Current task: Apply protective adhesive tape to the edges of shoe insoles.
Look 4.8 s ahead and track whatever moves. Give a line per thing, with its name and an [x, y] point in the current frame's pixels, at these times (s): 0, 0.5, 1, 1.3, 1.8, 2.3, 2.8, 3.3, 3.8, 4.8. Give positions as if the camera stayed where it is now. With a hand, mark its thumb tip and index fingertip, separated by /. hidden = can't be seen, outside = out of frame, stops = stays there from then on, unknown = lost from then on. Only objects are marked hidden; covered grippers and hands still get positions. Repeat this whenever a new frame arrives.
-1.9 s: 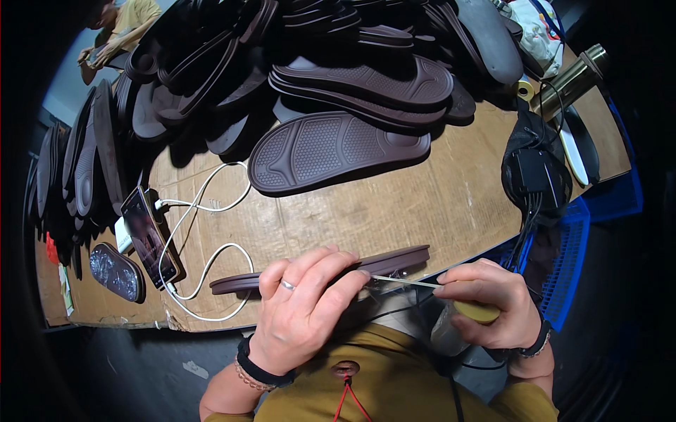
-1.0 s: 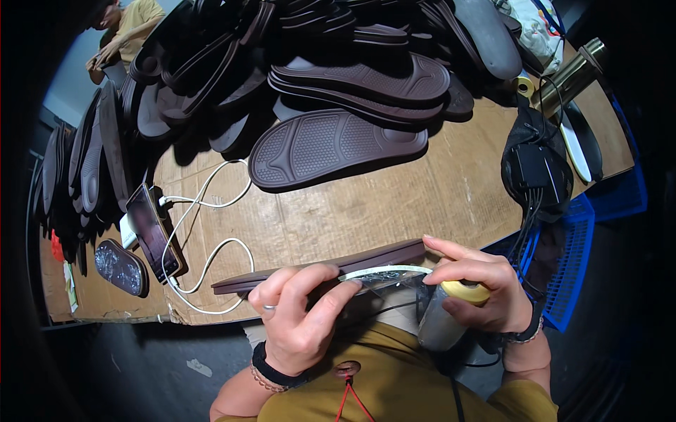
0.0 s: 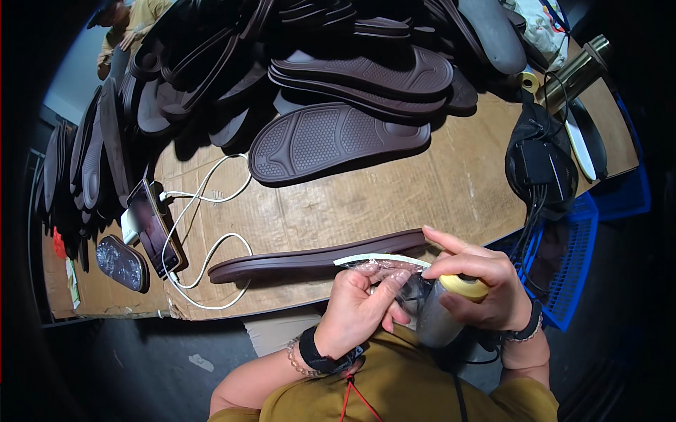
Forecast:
dark brown insole pair: [319, 261] [319, 261] [316, 274] [313, 275] [307, 262] [308, 263] [296, 261] [284, 248] stops
yellow tape roll with clear film: [450, 307] [451, 305] [448, 306] [451, 305] [451, 294] [455, 295] [435, 324] [422, 320] [428, 309] [436, 303]
left hand: [404, 273]/[414, 265] [372, 290]/[377, 291] [360, 315]/[357, 312] [359, 332]/[360, 328] [354, 344]/[357, 339] [335, 335]/[336, 330] [320, 307]/[335, 278] [330, 301]/[360, 288] [339, 288]/[343, 289] [331, 289]/[340, 269]
right hand: [439, 303]/[430, 275] [441, 298]/[433, 271] [437, 296]/[432, 270] [443, 292]/[435, 269] [445, 281]/[436, 260] [450, 282]/[443, 258] [434, 328]/[424, 299] [432, 331]/[417, 296] [441, 316]/[426, 284] [447, 298]/[432, 268]

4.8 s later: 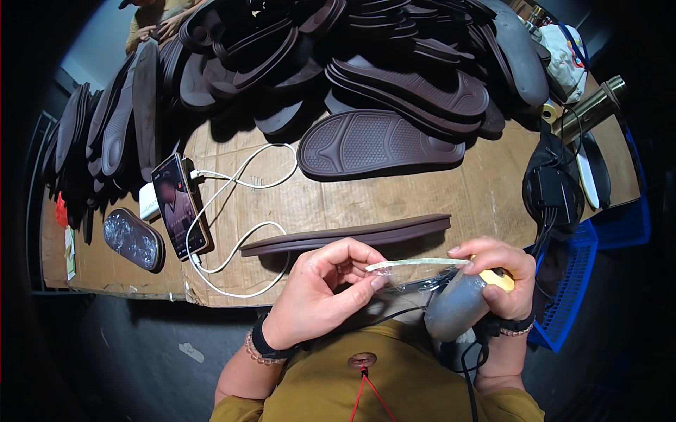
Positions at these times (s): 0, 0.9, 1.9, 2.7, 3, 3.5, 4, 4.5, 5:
dark brown insole pair: [346, 234] [346, 234] [346, 234] [346, 234] [346, 234] [346, 234] [346, 234] [346, 234] [338, 202]
yellow tape roll with clear film: [468, 299] [463, 299] [457, 249] hidden hidden hidden hidden hidden hidden
left hand: [374, 282]/[383, 264] [368, 294]/[393, 261] [376, 258]/[382, 260] [384, 264]/[387, 259] [387, 253]/[387, 250] [394, 252]/[391, 253] [385, 258]/[387, 252] [368, 272]/[377, 259] [334, 208]/[320, 165]
right hand: [480, 293]/[464, 268] [472, 294]/[459, 268] [452, 267]/[448, 226] [408, 248]/[401, 220] [407, 239]/[407, 210] [407, 247]/[402, 226] [411, 246]/[409, 237] [407, 246]/[409, 237] [402, 241]/[408, 234]

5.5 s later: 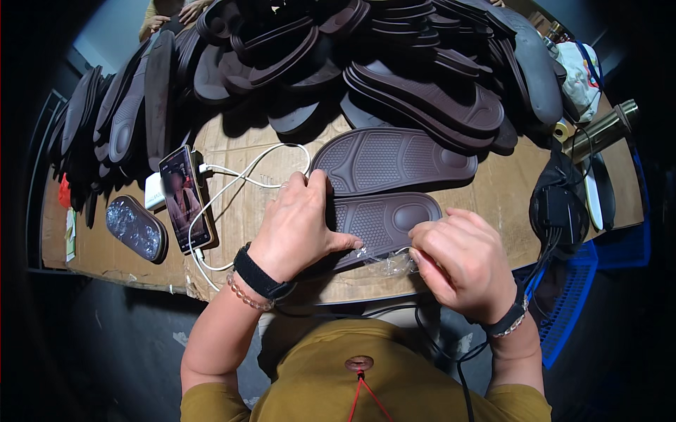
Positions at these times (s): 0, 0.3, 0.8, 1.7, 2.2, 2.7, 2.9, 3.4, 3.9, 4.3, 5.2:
dark brown insole pair: [351, 228] [348, 239] [344, 229] [347, 240] [343, 236] [348, 241] [346, 243] [343, 242] [343, 241] [344, 242] [348, 246]
left hand: [348, 241]/[321, 188] [340, 235]/[316, 199] [317, 233]/[312, 213] [350, 254]/[352, 231] [346, 274]/[360, 244] [353, 305]/[343, 294] [361, 306]/[344, 298] [350, 260]/[354, 240] [349, 260]/[360, 242] [348, 271]/[374, 243] [354, 286]/[381, 251]
right hand: [415, 256]/[418, 250] [423, 262]/[422, 248] [445, 251]/[448, 242] [397, 240]/[408, 237] [399, 260]/[406, 255] [410, 235]/[418, 233] [406, 237]/[414, 233] [397, 242]/[409, 242] [400, 237]/[413, 241] [403, 239]/[414, 241] [403, 245]/[413, 246]

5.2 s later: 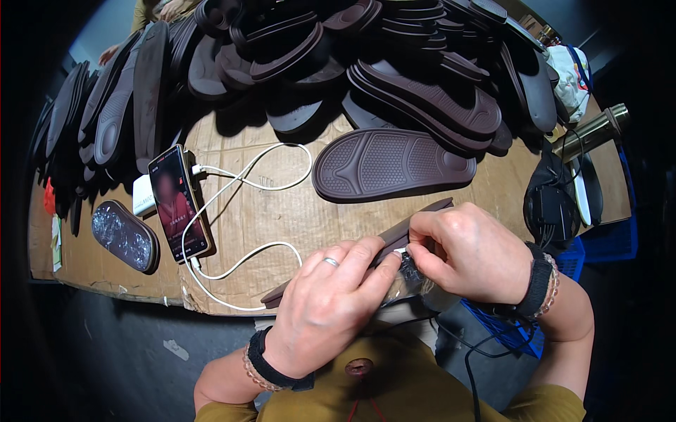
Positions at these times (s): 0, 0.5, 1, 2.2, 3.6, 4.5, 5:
yellow tape roll with clear film: [441, 295] hidden hidden [472, 277] [473, 250] stops
right hand: [417, 248]/[425, 248] [417, 249]/[426, 249] [414, 253]/[426, 251] [464, 266]/[474, 247] [459, 233]/[466, 228] [454, 228]/[462, 225] [452, 227]/[462, 225]

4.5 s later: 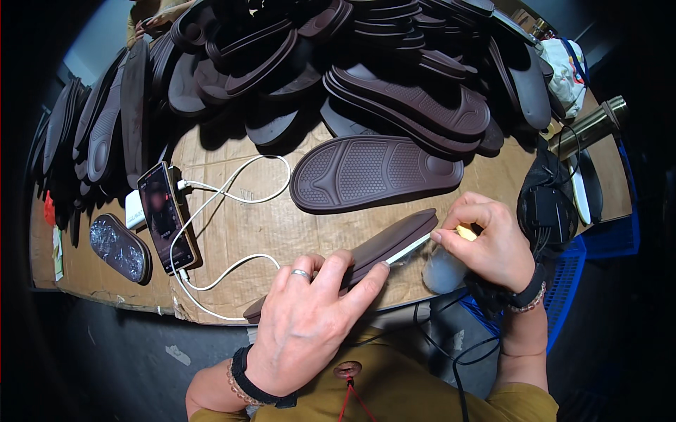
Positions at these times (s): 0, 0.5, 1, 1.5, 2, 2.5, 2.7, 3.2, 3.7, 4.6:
dark brown insole pair: [349, 264] [349, 264] [349, 262] [354, 256] [355, 253] [342, 259] [337, 258] [338, 260] [335, 261] [332, 244]
yellow tape roll with clear film: [451, 260] [450, 259] [449, 256] [447, 249] [443, 250] [441, 251] [444, 249] [443, 249] [443, 250] [449, 248]
left hand: [348, 301]/[378, 266] [347, 300]/[378, 266] [348, 300]/[378, 266] [335, 296]/[374, 261] [331, 285]/[384, 250] [365, 325]/[377, 293] [383, 312]/[362, 267] [380, 281]/[376, 277] [385, 291]/[381, 287] [375, 274]/[369, 281]
right hand: [437, 237]/[447, 233] [436, 235]/[447, 233] [434, 234]/[447, 230] [430, 228]/[436, 211] [426, 226]/[430, 209] [423, 225]/[428, 210] [425, 223]/[432, 208] [426, 227]/[432, 208] [427, 228]/[433, 209] [431, 223]/[435, 204]

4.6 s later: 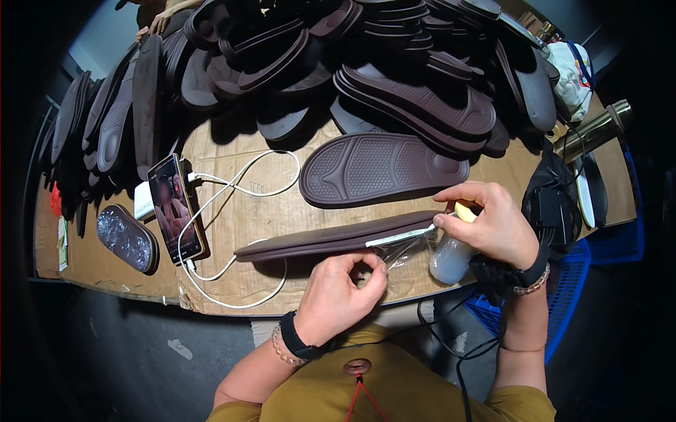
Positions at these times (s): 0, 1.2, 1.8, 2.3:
dark brown insole pair: [340, 237] [342, 233] [341, 234] [322, 304]
yellow tape roll with clear film: [455, 245] [452, 240] [454, 244] [440, 298]
left hand: [382, 269]/[376, 276] [380, 270]/[369, 266] [330, 255]/[373, 221] [296, 326]/[345, 299]
right hand: [438, 219]/[443, 202] [435, 210]/[442, 200] [437, 216]/[445, 203] [427, 299]/[424, 266]

